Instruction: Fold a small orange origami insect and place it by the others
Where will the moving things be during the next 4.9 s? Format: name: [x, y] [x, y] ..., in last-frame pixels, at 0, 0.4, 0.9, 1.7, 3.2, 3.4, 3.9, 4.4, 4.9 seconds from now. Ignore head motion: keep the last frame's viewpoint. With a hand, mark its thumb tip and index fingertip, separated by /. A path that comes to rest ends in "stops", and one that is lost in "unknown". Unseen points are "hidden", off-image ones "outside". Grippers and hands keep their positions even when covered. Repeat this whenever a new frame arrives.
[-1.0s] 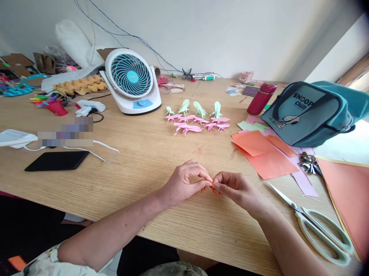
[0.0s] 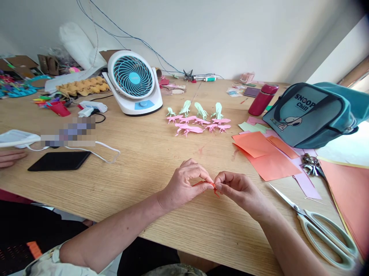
left hand: [216, 186]/[213, 186] [216, 186]/[212, 185] [215, 184]/[212, 186] [213, 182]/[212, 185] [213, 182]/[210, 186] [211, 180]/[208, 185] [209, 179]/[206, 185] [210, 181]/[208, 187] [212, 178]/[209, 181]
right hand: [215, 183]/[217, 191] [215, 183]/[216, 190] [214, 183]/[216, 190] [211, 180]/[215, 189] [213, 180]/[216, 188] [215, 179]/[216, 185] [214, 182]/[213, 188] [215, 178]/[214, 183] [208, 182]/[207, 179]

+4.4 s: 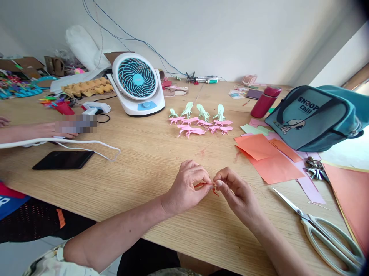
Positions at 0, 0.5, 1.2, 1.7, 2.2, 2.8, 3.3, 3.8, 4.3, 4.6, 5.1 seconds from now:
small orange origami insect: [210, 186] [211, 183] [212, 188] [217, 179] [214, 180] [214, 186] [215, 200] [213, 183] [212, 182] [212, 183] [211, 179]
left hand: [213, 183]/[210, 189] [214, 180]/[211, 183] [217, 183]/[215, 186] [215, 179]/[215, 175] [213, 180]/[212, 182] [215, 178]/[216, 183] [219, 198]/[221, 194] [218, 181]/[205, 182] [213, 176]/[211, 179] [212, 176]/[209, 180] [216, 179]/[211, 178]
right hand: [218, 181]/[216, 185] [210, 184]/[210, 181] [208, 186]/[210, 194] [215, 178]/[216, 181] [215, 181]/[215, 182] [220, 183]/[218, 187] [216, 187]/[210, 189] [229, 174]/[219, 172] [214, 182]/[213, 184] [212, 183]/[211, 185] [215, 182]/[213, 175]

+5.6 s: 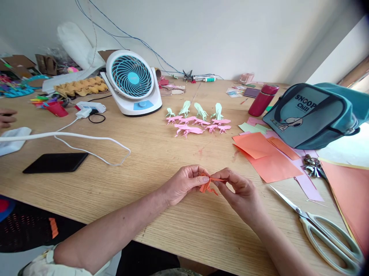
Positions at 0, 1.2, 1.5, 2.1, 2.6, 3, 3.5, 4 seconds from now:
left hand: [214, 180]/[209, 180] [216, 183]/[211, 184] [212, 181]/[211, 182] [214, 186]/[213, 188] stops
right hand: [215, 182]/[210, 182] [215, 181]/[216, 185] [216, 179]/[215, 183] [214, 184]/[216, 191] [213, 184]/[215, 192] [214, 183]/[215, 192] [213, 183]/[214, 190] [214, 185]/[215, 193]

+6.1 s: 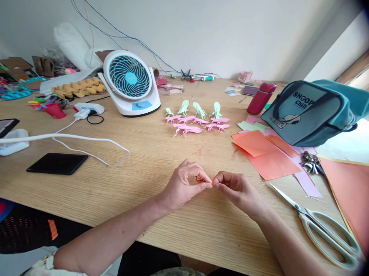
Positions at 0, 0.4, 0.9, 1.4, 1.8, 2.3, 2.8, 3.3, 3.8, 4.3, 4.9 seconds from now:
small orange origami insect: [204, 181] [203, 183] [201, 184] [200, 184] [199, 183] [199, 186] [200, 188] [201, 187] [203, 182] [206, 176] [213, 175]
left hand: [213, 185]/[211, 186] [214, 186]/[212, 186] [212, 185]/[210, 186] [210, 182]/[206, 186] [205, 180]/[204, 185] [204, 180]/[204, 186] [207, 182]/[204, 188] [211, 185]/[204, 191] [209, 176]/[202, 181] [206, 168]/[200, 175] [204, 166]/[209, 166]
right hand: [212, 184]/[214, 190] [212, 183]/[215, 190] [213, 181]/[216, 189] [216, 178]/[218, 188] [212, 181]/[212, 182] [211, 183]/[211, 187] [214, 184]/[215, 191] [213, 185]/[216, 192] [220, 174]/[216, 169] [205, 181]/[207, 181] [220, 174]/[219, 179]

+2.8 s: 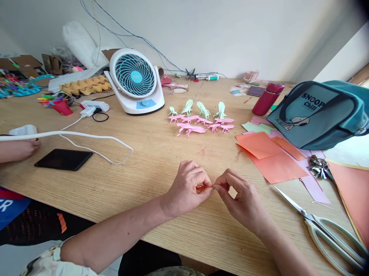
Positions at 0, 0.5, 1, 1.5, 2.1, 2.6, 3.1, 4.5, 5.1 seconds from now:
small orange origami insect: [202, 189] [204, 188] [206, 183] [209, 177] [216, 177] [214, 186] [213, 181] [213, 177] [208, 169]
left hand: [210, 183]/[207, 190] [214, 187]/[207, 192] [213, 177]/[205, 182] [209, 169]/[204, 176] [208, 167]/[212, 167] [215, 183]/[211, 178] [205, 177]/[205, 176] [201, 167]/[202, 170] [208, 165]/[206, 171]
right hand: [217, 186]/[218, 192] [216, 187]/[219, 194] [224, 176]/[219, 170] [208, 182]/[210, 182] [223, 175]/[222, 181] [221, 182]/[214, 184] [230, 173]/[223, 172] [210, 180]/[212, 170] [214, 176]/[217, 172]

